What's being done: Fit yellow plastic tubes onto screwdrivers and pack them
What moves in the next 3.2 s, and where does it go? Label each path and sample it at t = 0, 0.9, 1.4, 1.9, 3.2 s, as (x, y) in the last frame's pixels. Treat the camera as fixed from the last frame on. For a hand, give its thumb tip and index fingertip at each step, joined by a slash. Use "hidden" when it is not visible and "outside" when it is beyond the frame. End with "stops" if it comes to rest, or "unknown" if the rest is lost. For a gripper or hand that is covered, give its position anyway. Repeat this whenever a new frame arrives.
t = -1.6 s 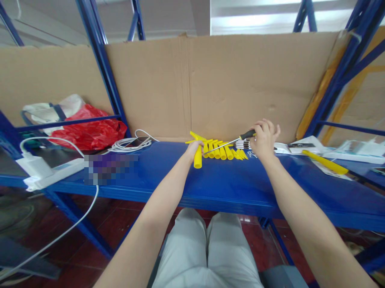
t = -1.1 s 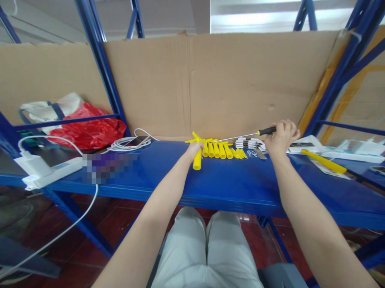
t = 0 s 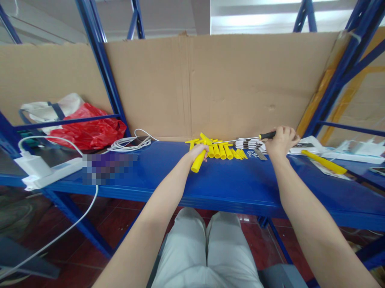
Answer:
long screwdriver with black and yellow handle: (256, 138) (257, 139) (257, 139) (256, 140) (248, 136)
right hand: (270, 137)/(268, 133) (270, 141)/(269, 135) (270, 140)/(269, 135) (270, 141)/(269, 136) (264, 136)/(269, 122)

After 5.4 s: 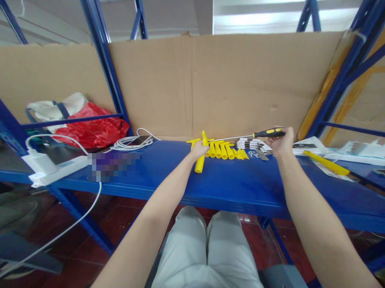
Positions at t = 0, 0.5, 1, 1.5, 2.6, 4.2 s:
right hand: (280, 128)/(278, 127) (273, 129)/(273, 129) (269, 128)/(272, 129) (276, 127)/(274, 131) (272, 131)/(270, 131) (271, 129)/(272, 132)

